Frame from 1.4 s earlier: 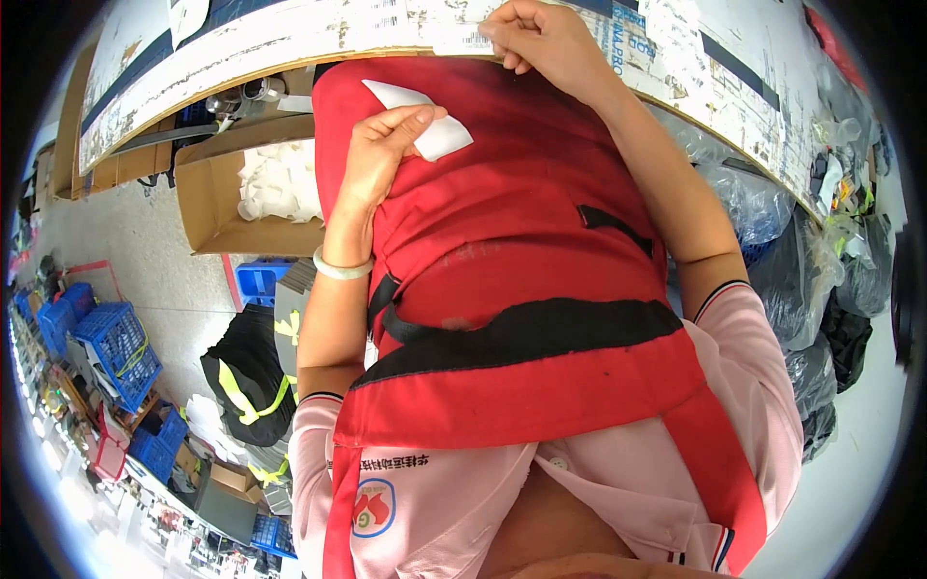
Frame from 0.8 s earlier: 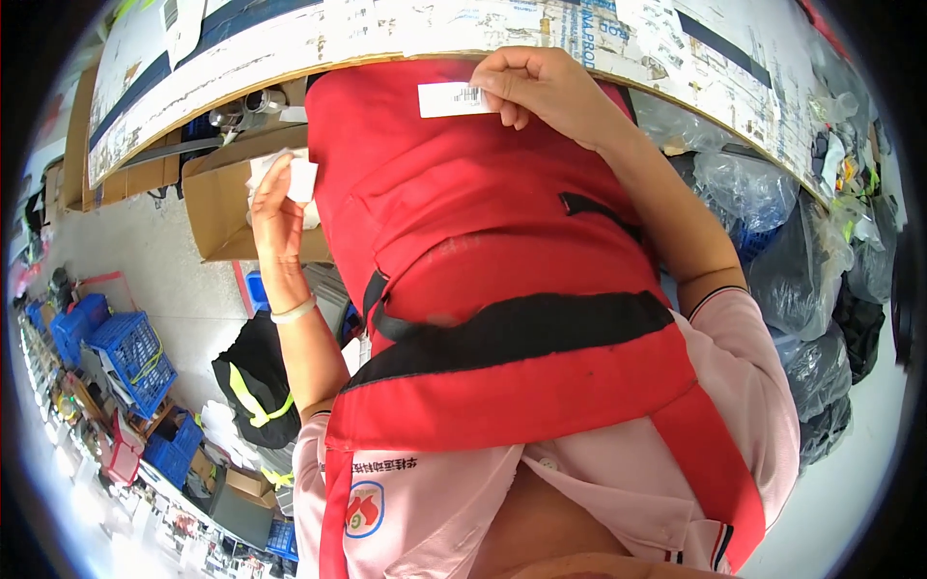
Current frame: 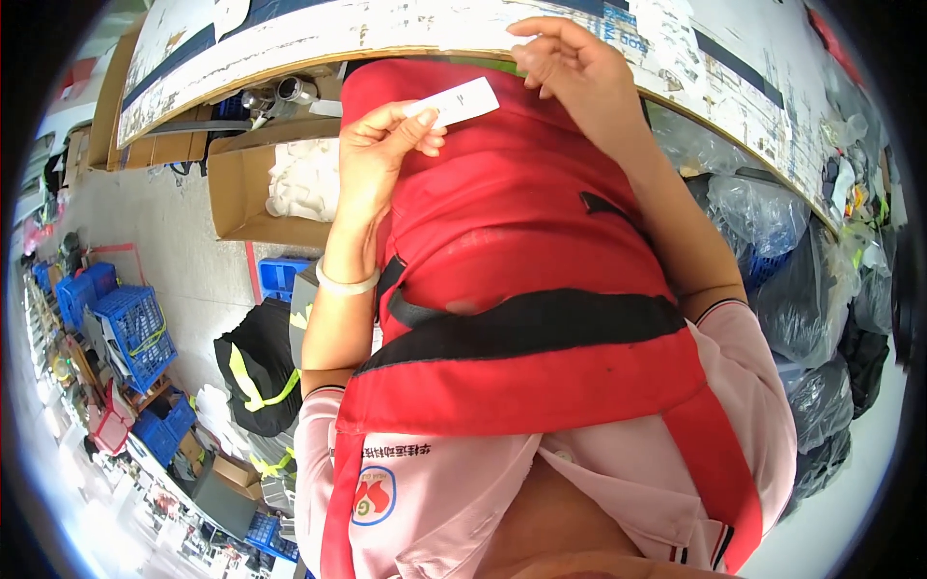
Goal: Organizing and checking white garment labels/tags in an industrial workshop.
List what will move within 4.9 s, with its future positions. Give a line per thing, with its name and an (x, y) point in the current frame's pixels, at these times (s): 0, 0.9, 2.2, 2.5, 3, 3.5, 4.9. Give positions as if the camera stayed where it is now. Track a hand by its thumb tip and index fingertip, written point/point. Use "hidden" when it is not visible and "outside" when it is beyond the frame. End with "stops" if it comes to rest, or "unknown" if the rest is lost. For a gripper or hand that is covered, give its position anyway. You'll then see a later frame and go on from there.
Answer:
white strip of barcode stickers: hidden hidden (398, 121) (416, 139) (414, 141) (419, 140) (410, 138)
blank white garment tag: hidden (678, 58) (466, 30) (466, 30) (466, 30) (466, 30) (448, 35)
small barcode sticker: hidden hidden (395, 63) (425, 84) (427, 94) (432, 92) hidden
left hand: (431, 117)/(437, 108) (533, 461)/(580, 440) (379, 77)/(396, 71) (423, 94)/(432, 91) (424, 97)/(435, 90) (427, 93)/(430, 91) (401, 93)/(411, 95)
right hand: (509, 71)/(498, 65) (664, 55)/(667, 41) (425, 136)/(422, 127) (442, 75)/(440, 81) (448, 85)/(441, 93) (457, 80)/(451, 88) (458, 49)/outside

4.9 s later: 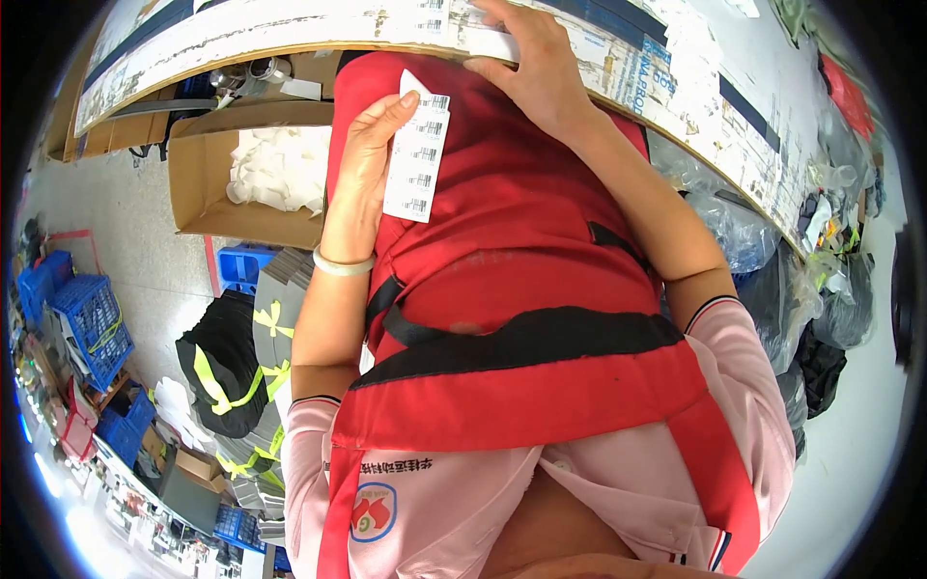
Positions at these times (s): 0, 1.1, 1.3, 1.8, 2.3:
small barcode sticker: hidden (514, 39) (505, 41) (495, 42) (493, 41)
right hand: (486, 58)/(491, 0) (540, 37)/(534, 44) (533, 40)/(528, 47) (521, 40)/(523, 49) (520, 40)/(524, 50)

